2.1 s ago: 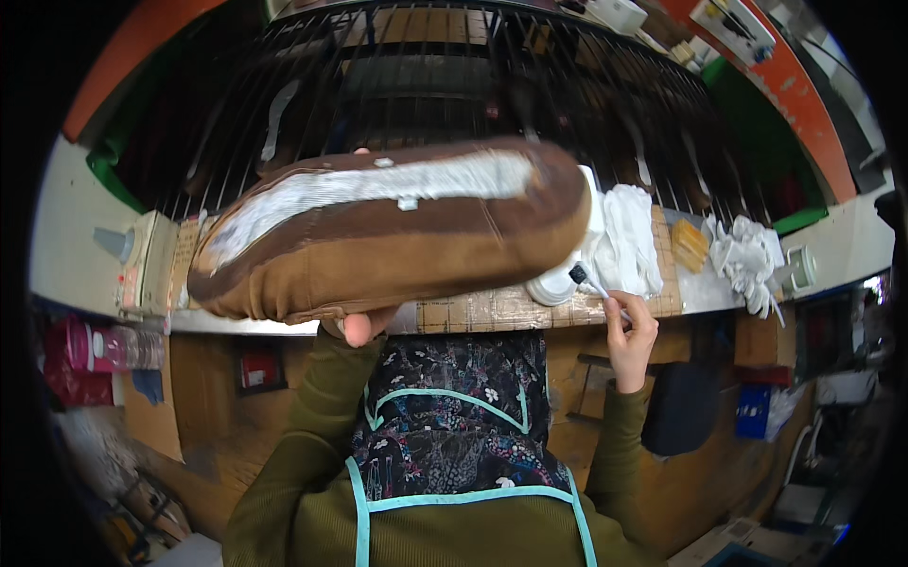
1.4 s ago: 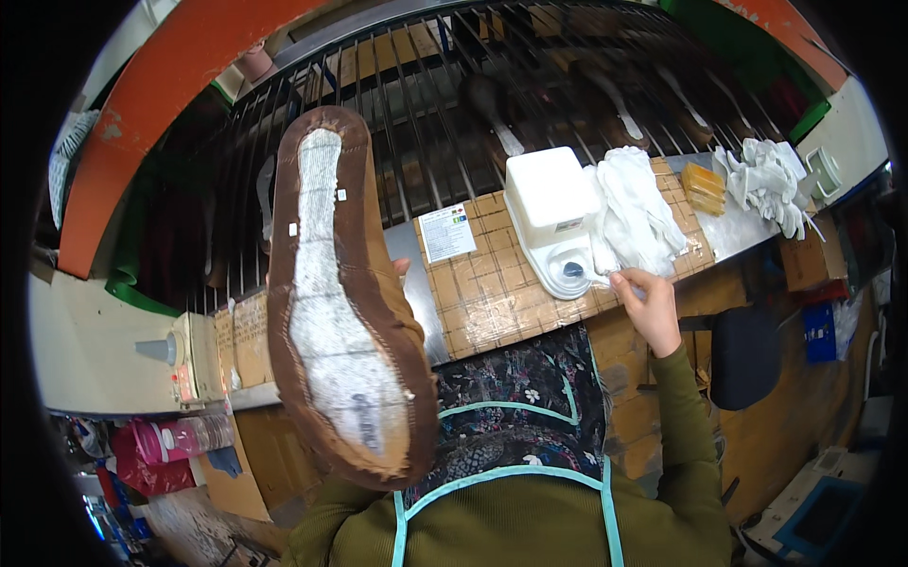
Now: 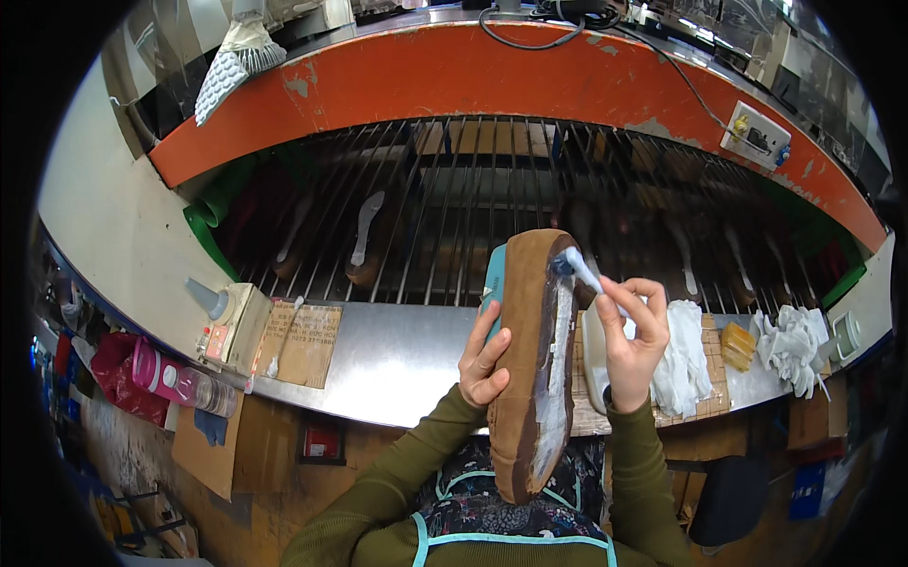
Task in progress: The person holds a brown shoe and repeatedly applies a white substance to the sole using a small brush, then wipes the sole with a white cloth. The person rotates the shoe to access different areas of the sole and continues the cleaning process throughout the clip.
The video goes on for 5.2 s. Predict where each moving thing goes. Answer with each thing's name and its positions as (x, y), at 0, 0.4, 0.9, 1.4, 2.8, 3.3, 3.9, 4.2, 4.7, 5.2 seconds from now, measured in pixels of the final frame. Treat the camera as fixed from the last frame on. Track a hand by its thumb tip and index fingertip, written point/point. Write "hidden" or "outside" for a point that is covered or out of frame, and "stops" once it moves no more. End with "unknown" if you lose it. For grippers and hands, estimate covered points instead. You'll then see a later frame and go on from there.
brown suede shoe on a teal last: (535, 361) (536, 360) (533, 357) (530, 360) (530, 360) (525, 357) (521, 345) (526, 336) (548, 335) (551, 341)
small white brush with dark bristles: (586, 275) (579, 314) (566, 372) (561, 402) (578, 417) (566, 385) (569, 380) (583, 393) (596, 368) (581, 332)
left hand: (495, 374)/(502, 330) (511, 363)/(508, 343) (523, 352)/(508, 343) (530, 350)/(512, 329) (530, 348)/(506, 311) (527, 347)/(506, 310) (517, 335)/(500, 296) (521, 328)/(502, 282) (538, 338)/(521, 276) (550, 407)/(554, 321)
right hand: (599, 300)/(604, 281) (595, 327)/(596, 309) (583, 379)/(583, 362) (581, 408)/(582, 389) (587, 429)/(585, 414) (580, 403)/(582, 386) (585, 394)/(585, 377) (595, 405)/(596, 388) (605, 382)/(606, 363) (587, 342)/(587, 323)

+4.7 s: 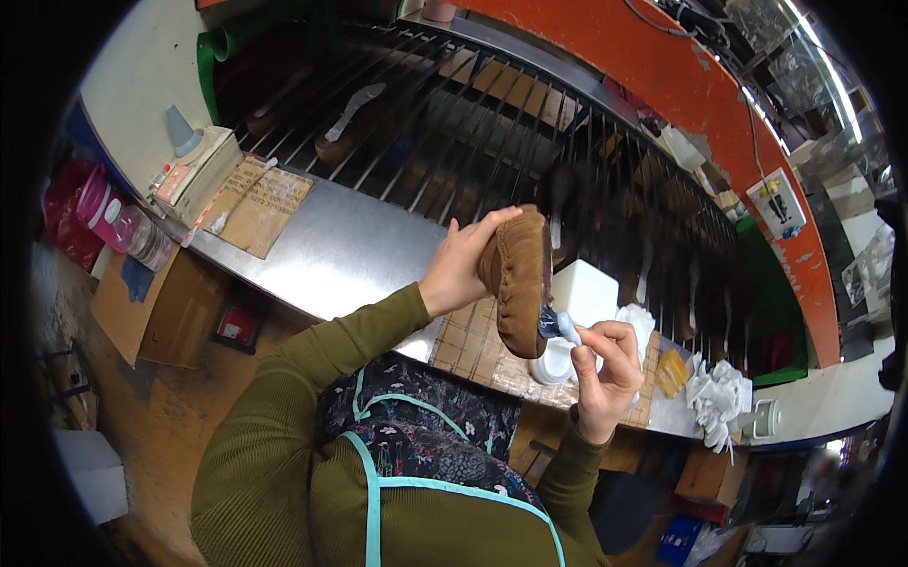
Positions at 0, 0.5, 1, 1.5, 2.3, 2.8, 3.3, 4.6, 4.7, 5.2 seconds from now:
brown suede shoe on a teal last: (521, 281) (525, 286) (526, 340) (459, 295) (480, 306) (518, 315) (506, 309) (492, 310) stops
small white brush with dark bristles: (566, 327) (573, 283) (568, 319) (569, 378) (565, 380) (556, 320) (578, 248) (542, 308) (548, 292) (538, 341)
left hand: (507, 280)/(518, 212) (500, 352)/(535, 268) (482, 420)/(531, 374) (383, 282)/(451, 266) (455, 269)/(481, 277) (501, 320)/(514, 286) (490, 332)/(502, 275) (485, 271)/(503, 274) (488, 274)/(507, 277) (488, 274)/(510, 278)
right hand: (570, 344)/(578, 326) (574, 297)/(584, 277) (576, 319)/(585, 298) (575, 389)/(578, 387) (577, 388)/(573, 390) (565, 342)/(578, 327) (583, 274)/(593, 260) (556, 322)/(562, 308) (563, 311)/(571, 297) (559, 338)/(562, 324)

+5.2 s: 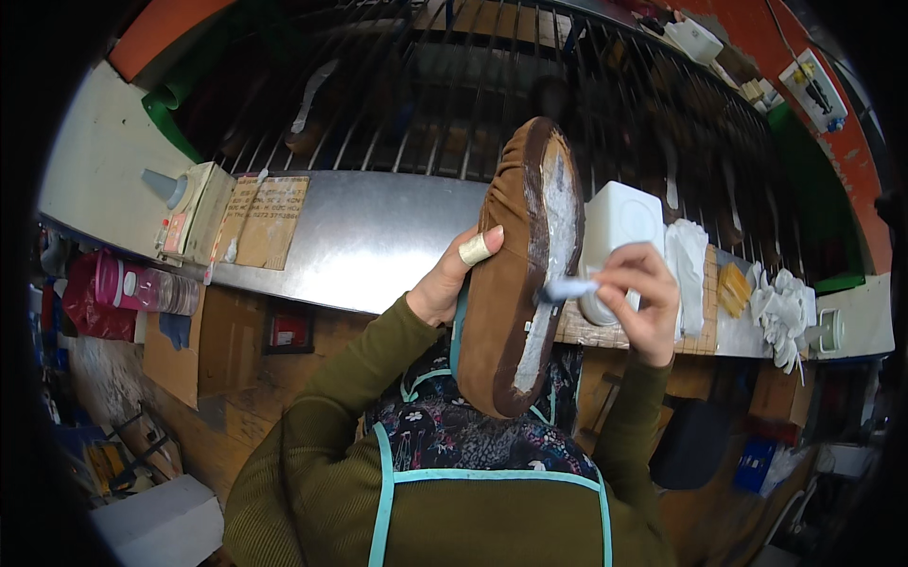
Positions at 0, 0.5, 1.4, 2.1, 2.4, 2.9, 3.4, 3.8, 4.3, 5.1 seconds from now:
brown suede shoe on a teal last: (521, 266) (519, 262) (496, 250) (492, 240) (498, 238) (502, 254) (487, 295) (463, 352) (495, 371) (507, 214)
small white brush with dark bristles: (575, 288) (581, 247) (551, 253) (549, 316) (555, 325) (566, 309) (545, 308) (500, 332) (493, 350) (511, 305)
left hand: (498, 226)/(531, 221) (481, 224)/(521, 213) (479, 234)/(487, 203) (485, 212)/(491, 188) (484, 192)/(497, 182) (496, 180)/(520, 195) (499, 222)/(541, 246) (505, 389)/(534, 335) (514, 330)/(537, 378) (452, 167)/(512, 174)
right hand: (598, 280)/(599, 263) (602, 272)/(603, 260) (566, 277)/(573, 263) (562, 329)/(566, 314) (567, 338)/(572, 323) (580, 321)/(586, 305) (556, 307)/(556, 284) (508, 319)/(496, 297) (509, 332)/(492, 316) (536, 316)/(536, 300)

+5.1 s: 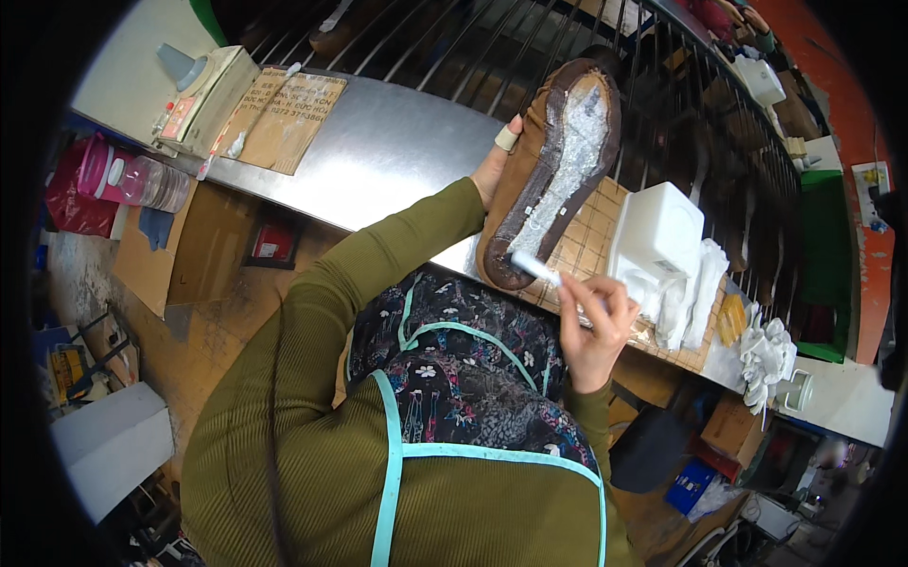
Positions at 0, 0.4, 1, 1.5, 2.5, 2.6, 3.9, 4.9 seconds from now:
brown suede shoe on a teal last: (552, 177) (549, 178) (540, 176) (515, 174) (442, 29) (458, 28) (483, 8) (483, 8)
brown suede shoe on a teal last: (600, 60) (600, 60) (600, 60) (600, 60) (600, 60) (600, 60) (548, 214) (561, 168)
small white brush with dark bristles: (541, 272) (613, 122) (551, 259) (588, 151) (579, 220) (590, 211) (674, 242) (633, 311)
left hand: (515, 113)/(567, 139) (519, 117)/(567, 142) (503, 118)/(554, 143) (476, 122)/(521, 127) (401, 40)/(410, 58) (402, 41)/(405, 66) (467, 211)/(531, 186) (541, 156)/(499, 59)
right hand: (562, 291)/(568, 275) (632, 146)/(635, 138) (574, 271)/(584, 256) (606, 176)/(611, 161) (587, 230)/(568, 225) (591, 225)/(570, 221) (642, 266)/(656, 238) (643, 321)/(633, 323)

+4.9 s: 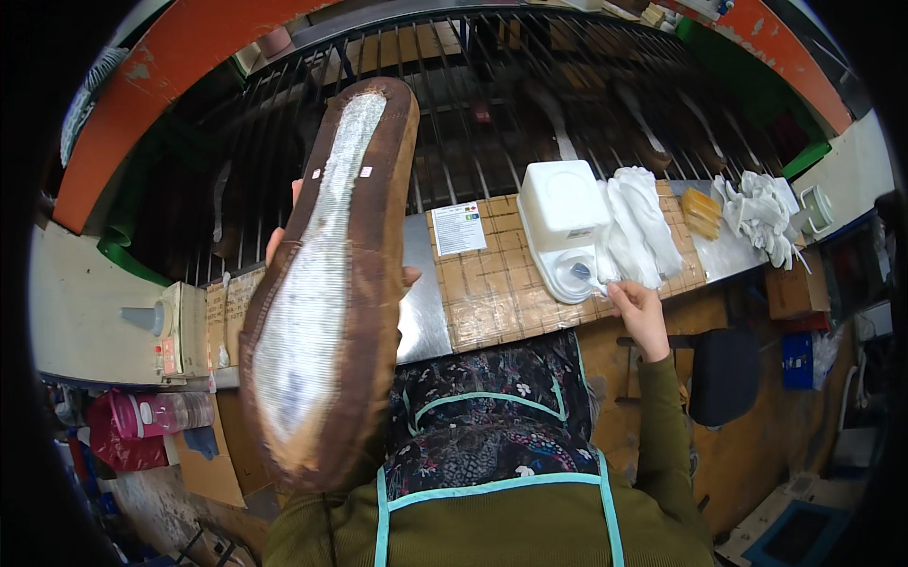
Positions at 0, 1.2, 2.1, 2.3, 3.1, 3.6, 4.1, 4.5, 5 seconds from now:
brown suede shoe on a teal last: (329, 283) (414, 279) (410, 291) (411, 284) (411, 278) (411, 282) (398, 284) (397, 287) (410, 292)
small white brush with dark bristles: (596, 283) (496, 178) (497, 221) (502, 246) (513, 302) (522, 340) (519, 314) (518, 304) (533, 239)
left hand: (359, 260)/(292, 222) (469, 276)/(456, 273) (460, 281)/(445, 279) (459, 279)/(440, 277) (457, 268)/(439, 257) (462, 263)/(441, 248) (452, 265)/(440, 258) (453, 265)/(443, 256) (462, 266)/(439, 249)
right hand: (609, 284)/(605, 293) (520, 197)/(513, 172) (528, 226)/(516, 207) (531, 250)/(520, 232) (542, 308)/(535, 284) (548, 333)/(538, 312) (550, 315)/(537, 294) (546, 306)/(537, 287) (554, 270)/(547, 252)

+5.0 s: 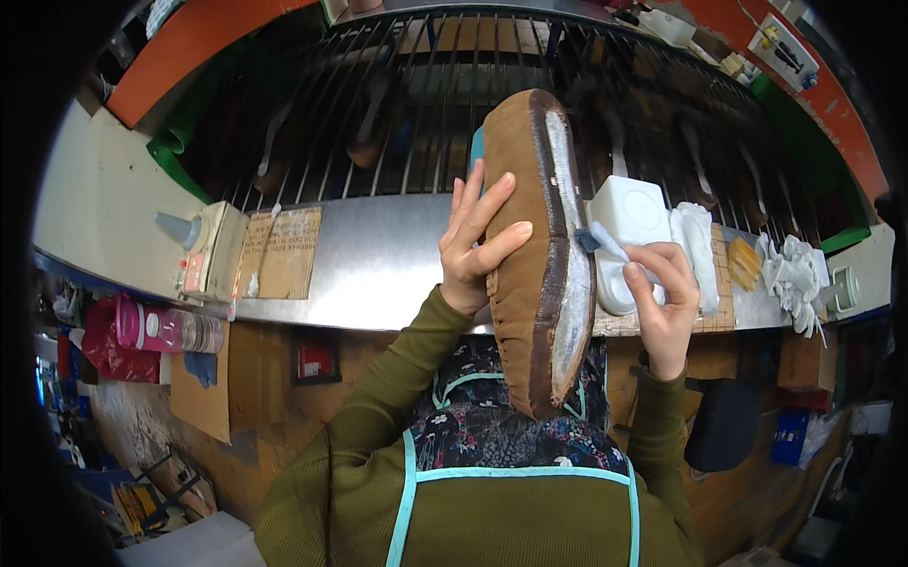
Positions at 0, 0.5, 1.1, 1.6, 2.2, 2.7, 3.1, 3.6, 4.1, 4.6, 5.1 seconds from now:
brown suede shoe on a teal last: (538, 252) (536, 235) (524, 238) (524, 234) (539, 217) (577, 224) (605, 253) (605, 309) (606, 326) (517, 253) (451, 230)
small white brush with dark bristles: (609, 244) (604, 297) (589, 292) (589, 277) (613, 289) (642, 248) (644, 230) (622, 215) (633, 300) (646, 300) (643, 304)
left hand: (538, 251)/(527, 229) (540, 232)/(523, 198) (529, 236)/(527, 201) (519, 229)/(524, 187) (529, 206)/(527, 152) (569, 251)/(572, 159) (582, 326)/(615, 248) (582, 401)/(616, 369) (580, 401)/(617, 361) (421, 250)/(487, 176) (386, 191)/(476, 185)
right hand: (620, 277)/(618, 259) (618, 314)/(611, 300) (605, 312)/(606, 294) (606, 292)/(605, 275) (620, 299)/(617, 279) (640, 249)/(638, 225) (632, 227)/(629, 197) (634, 214)/(629, 188) (646, 284)/(636, 262) (655, 312)/(657, 308) (657, 308)/(651, 319)

